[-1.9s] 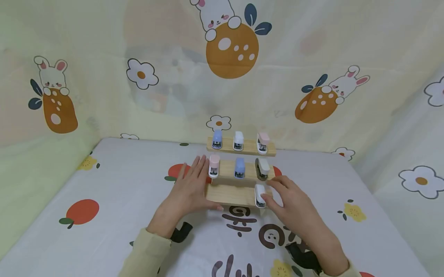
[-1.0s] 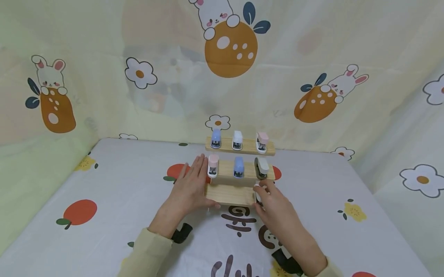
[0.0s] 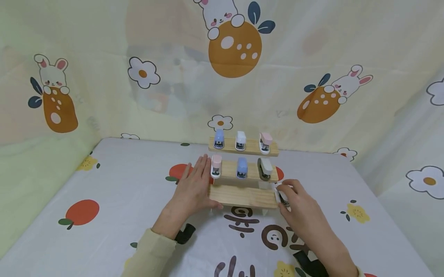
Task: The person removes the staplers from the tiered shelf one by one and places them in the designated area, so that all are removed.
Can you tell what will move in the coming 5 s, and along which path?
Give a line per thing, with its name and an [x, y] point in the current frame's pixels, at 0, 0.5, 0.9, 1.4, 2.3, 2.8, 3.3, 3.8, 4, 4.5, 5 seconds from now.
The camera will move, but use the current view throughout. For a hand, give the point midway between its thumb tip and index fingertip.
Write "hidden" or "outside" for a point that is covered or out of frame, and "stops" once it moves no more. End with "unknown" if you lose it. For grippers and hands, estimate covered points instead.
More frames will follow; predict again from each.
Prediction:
white mini stapler: [282, 196] [292, 186] [287, 179] [284, 175] stops
right hand: [283, 195] [292, 183] [290, 177] [287, 172] [285, 175] [286, 174] [292, 167] [274, 165] [266, 167] stops

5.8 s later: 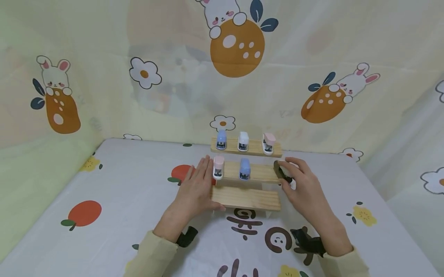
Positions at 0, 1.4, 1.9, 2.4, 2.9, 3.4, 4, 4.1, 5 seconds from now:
olive green and cream mini stapler: [282, 172] [306, 176] [307, 178] stops
right hand: [286, 171] [307, 175] [309, 176] [311, 179] [311, 180] [310, 176] [298, 165] [295, 165] [260, 165]

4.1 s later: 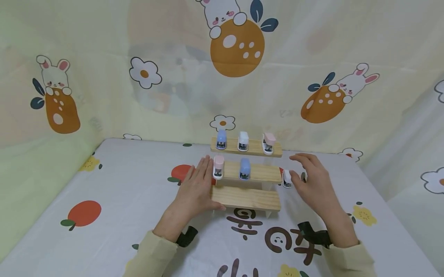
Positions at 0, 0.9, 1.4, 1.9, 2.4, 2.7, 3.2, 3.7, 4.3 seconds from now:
blue mini stapler: [245, 168] [245, 168] [244, 170] [248, 170] [248, 170] [253, 170] [263, 169] [274, 169] [293, 166]
right hand: [295, 165] [260, 165] [245, 168] [248, 169] [249, 169] [254, 167] [264, 167] [275, 167] [294, 164]

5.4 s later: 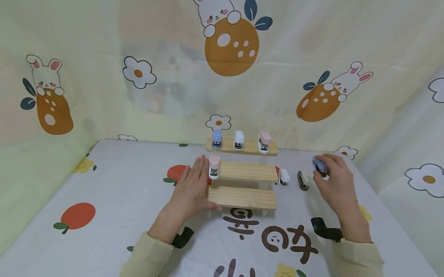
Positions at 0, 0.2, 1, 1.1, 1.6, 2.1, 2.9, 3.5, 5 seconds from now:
blue mini stapler: [320, 166] [323, 167] [328, 175] [328, 176] [326, 180] [322, 183] stops
right hand: [320, 164] [323, 165] [327, 173] [326, 174] [326, 178] [324, 180] [326, 170] [309, 163] [235, 168]

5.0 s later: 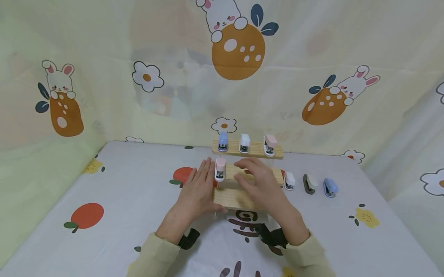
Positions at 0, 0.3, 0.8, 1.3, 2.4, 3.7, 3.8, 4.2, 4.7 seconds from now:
pink mini stapler: [220, 169] [220, 169] [220, 170] [223, 169] [232, 170] [264, 171] [268, 172] [280, 175] [294, 177]
right hand: [241, 170] [230, 169] [226, 169] [228, 170] [237, 169] [268, 172] [271, 172] [284, 174] [296, 175]

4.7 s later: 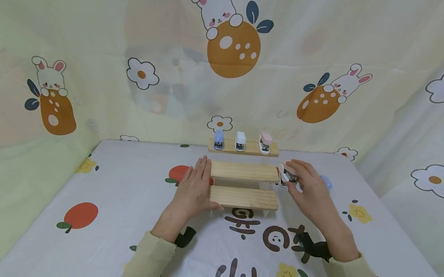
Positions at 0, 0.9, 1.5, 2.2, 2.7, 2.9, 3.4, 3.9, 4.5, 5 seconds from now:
pink mini stapler: [289, 174] [290, 187] [287, 193] stops
right hand: [291, 172] [291, 184] [289, 193] [291, 187] [290, 164] [287, 156] [276, 146] [265, 145] stops

